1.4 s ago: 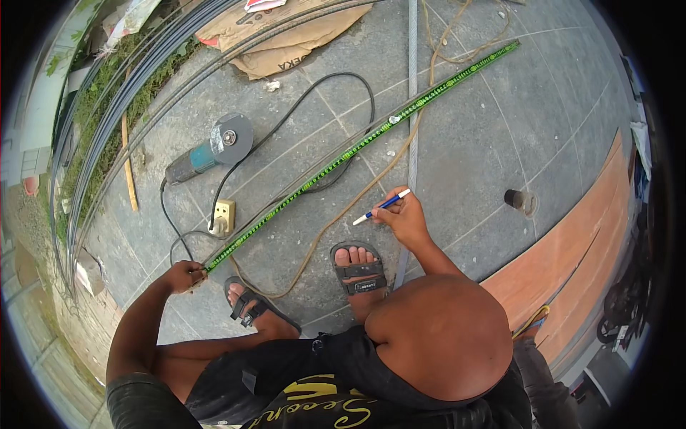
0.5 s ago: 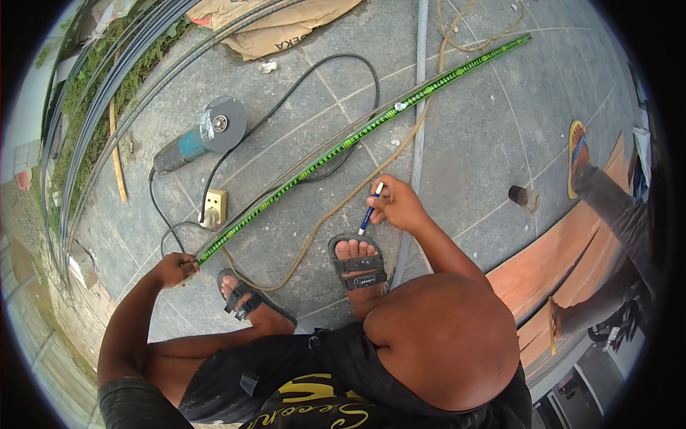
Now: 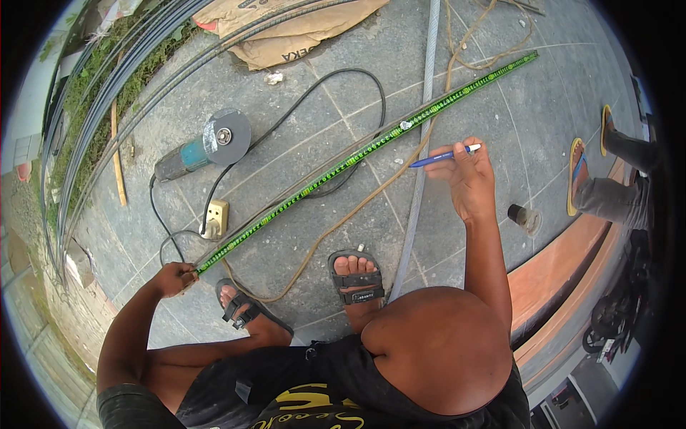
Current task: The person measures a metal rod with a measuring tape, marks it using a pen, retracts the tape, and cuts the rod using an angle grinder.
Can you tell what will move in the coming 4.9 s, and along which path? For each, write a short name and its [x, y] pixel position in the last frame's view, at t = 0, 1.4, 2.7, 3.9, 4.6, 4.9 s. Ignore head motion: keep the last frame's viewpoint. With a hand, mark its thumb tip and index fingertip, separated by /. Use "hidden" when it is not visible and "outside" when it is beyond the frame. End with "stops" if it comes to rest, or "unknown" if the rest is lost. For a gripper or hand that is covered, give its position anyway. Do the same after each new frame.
green measuring tape: [353, 160] [356, 159] [359, 156] [359, 154] [364, 153] [367, 147]
blue and white pen: [444, 157] [422, 112] [415, 114] [415, 114] [427, 112] [482, 115]
right hand: [457, 143]/[459, 140] [407, 113]/[411, 111] [399, 115]/[404, 114] [399, 114]/[405, 114] [410, 111]/[414, 111] [477, 104]/[475, 104]

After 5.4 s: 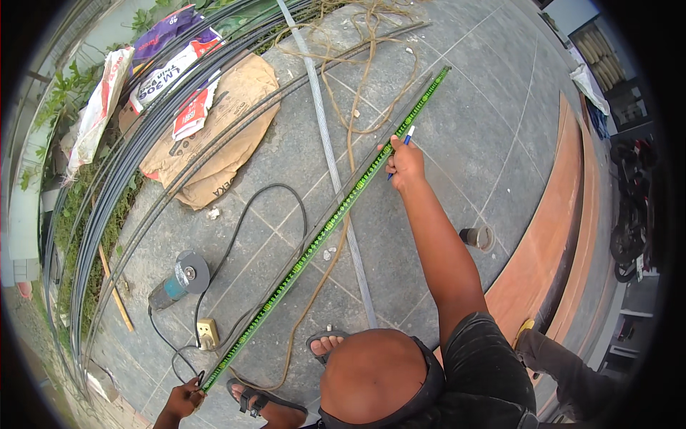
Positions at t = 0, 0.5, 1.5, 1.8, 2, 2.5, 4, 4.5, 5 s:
green measuring tape: [331, 223] [285, 290] [251, 330] [254, 330] [254, 331] [257, 336] [253, 343] [251, 348] [284, 318]
blue and white pen: [403, 148] [392, 165] [325, 253] [324, 252] [323, 253] [322, 257] [332, 257] [335, 254] [342, 257]
left hand: [202, 395]/[204, 395] outside [163, 416]/[160, 406] [167, 419]/[163, 408] [168, 420]/[164, 409] [175, 427]/[169, 414] [175, 428]/[177, 424] outside/[178, 424] outside
right hand: [391, 136]/[390, 140] [377, 159]/[377, 161] [315, 243]/[310, 245] [312, 244]/[311, 248] [312, 244]/[311, 249] [310, 249]/[309, 250] [321, 245]/[319, 246] [322, 243]/[322, 248] [329, 245]/[327, 242]

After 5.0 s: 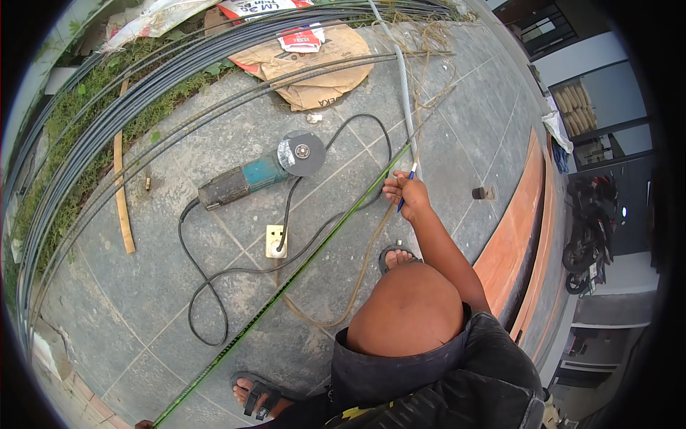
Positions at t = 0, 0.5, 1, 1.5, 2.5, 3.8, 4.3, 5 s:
green measuring tape: [293, 279] [289, 287] [287, 291] [297, 287] [291, 307] [273, 333] stops
blue and white pen: [407, 186] [406, 182] [408, 178] [426, 178] [410, 154] [259, 306] [248, 314] [249, 313]
right hand: [400, 173]/[394, 174] [397, 170]/[395, 170] [400, 168]/[397, 167] [416, 170]/[415, 169] [414, 138]/[402, 149] [264, 321]/[254, 316] [250, 326]/[243, 322] [250, 324]/[245, 320]

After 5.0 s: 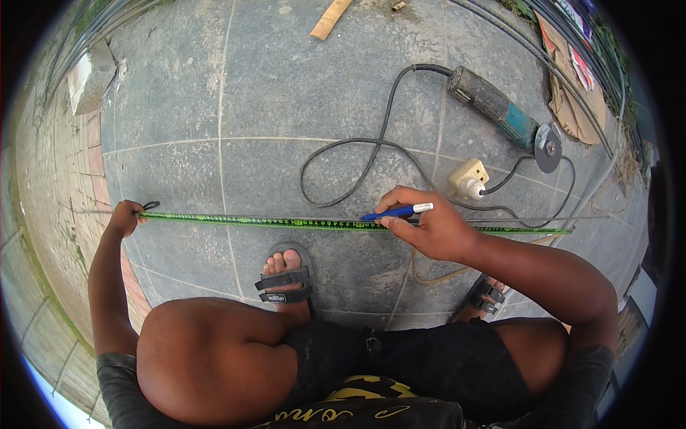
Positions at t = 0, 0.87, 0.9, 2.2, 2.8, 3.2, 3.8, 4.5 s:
green measuring tape: [324, 224] [324, 226] [324, 226] [327, 227] [400, 226] [401, 223] [347, 222] [470, 123]
blue and white pen: [397, 212] [396, 214] [396, 214] [396, 213] [371, 214] [371, 212] [417, 181] hidden
left hand: [133, 213]/[141, 219] [133, 215]/[141, 219] [133, 214]/[141, 219] [133, 213]/[141, 218] [135, 209]/[138, 212] [135, 209]/[140, 208] [132, 214]/[140, 219] [176, 119]/[188, 126]
right hand: [387, 224]/[383, 213] [386, 225]/[383, 216] [386, 226]/[383, 216] [387, 225]/[382, 217] [371, 225]/[369, 218] [373, 226]/[372, 218] [404, 190]/[404, 181] unknown

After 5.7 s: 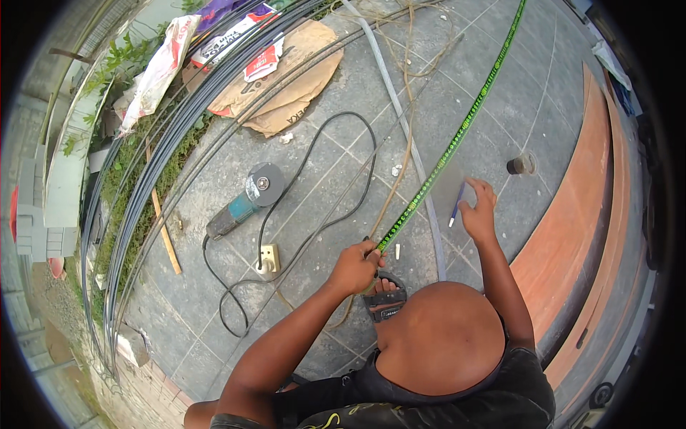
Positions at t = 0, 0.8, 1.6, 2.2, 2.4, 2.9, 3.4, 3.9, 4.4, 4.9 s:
green measuring tape: [461, 134] [454, 127] [435, 153] [421, 161] [422, 173] [416, 192] [388, 246] [399, 236] [437, 187] [465, 174]
blue and white pen: [458, 203] [469, 186] stops
left hand: [378, 252]/[380, 259] [381, 244]/[376, 247] [361, 265]/[359, 264] [376, 249]/[374, 251] [377, 249]/[375, 248] [378, 254]/[374, 251] [384, 237]/[370, 231] [391, 191]/[375, 208] [387, 194]/[381, 185] [242, 229]/[236, 204]
right hand: [464, 198]/[470, 174] [391, 223]/[396, 229] [383, 233]/[386, 239] [393, 215]/[394, 223] [387, 231]/[389, 237] [388, 223]/[384, 233] [397, 216]/[388, 229] [393, 249]/[393, 222] [426, 203]/[435, 176] [415, 182]/[417, 154]

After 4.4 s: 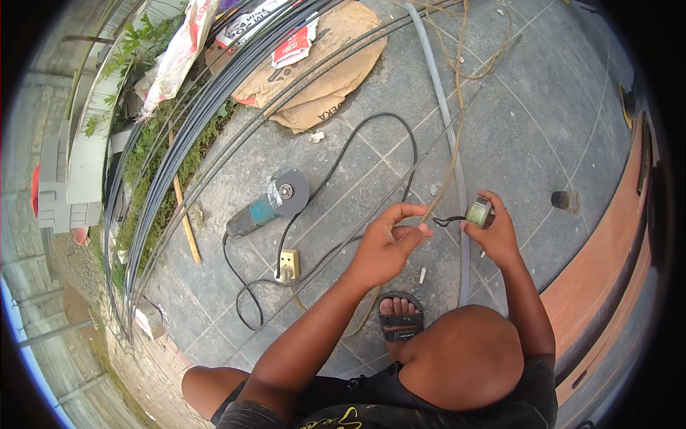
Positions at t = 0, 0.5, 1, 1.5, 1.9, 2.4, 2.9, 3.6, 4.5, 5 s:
green measuring tape: [479, 212] [511, 204] [511, 204] [511, 204] [511, 204] [511, 204] [511, 204] [511, 204] hidden hidden
teal angle grinder: [265, 208] [262, 208] [222, 179] [278, 184] [316, 175] [309, 205] [447, 209] [463, 204] [484, 129] hidden
thin metal rod: [352, 233] [352, 233] [352, 233] [352, 233] [352, 233] [352, 233] [352, 233] [352, 233] [288, 292] [244, 268]
left hand: [423, 225]/[418, 209] [263, 225]/[258, 198] [238, 217]/[238, 184] [322, 219]/[309, 195] [352, 191]/[349, 181] [334, 246]/[348, 201] [456, 261]/[423, 212] [474, 266]/[427, 238] [275, 296]/[281, 309] [224, 283]/[237, 295]
right hand: [464, 229]/[478, 196] [457, 205]/[465, 174] [268, 276]/[261, 211] [347, 284]/[335, 241] [374, 285]/[378, 214] [377, 259]/[366, 217] [479, 199]/[422, 193] [497, 193]/[446, 200] [498, 103]/[467, 108] unknown

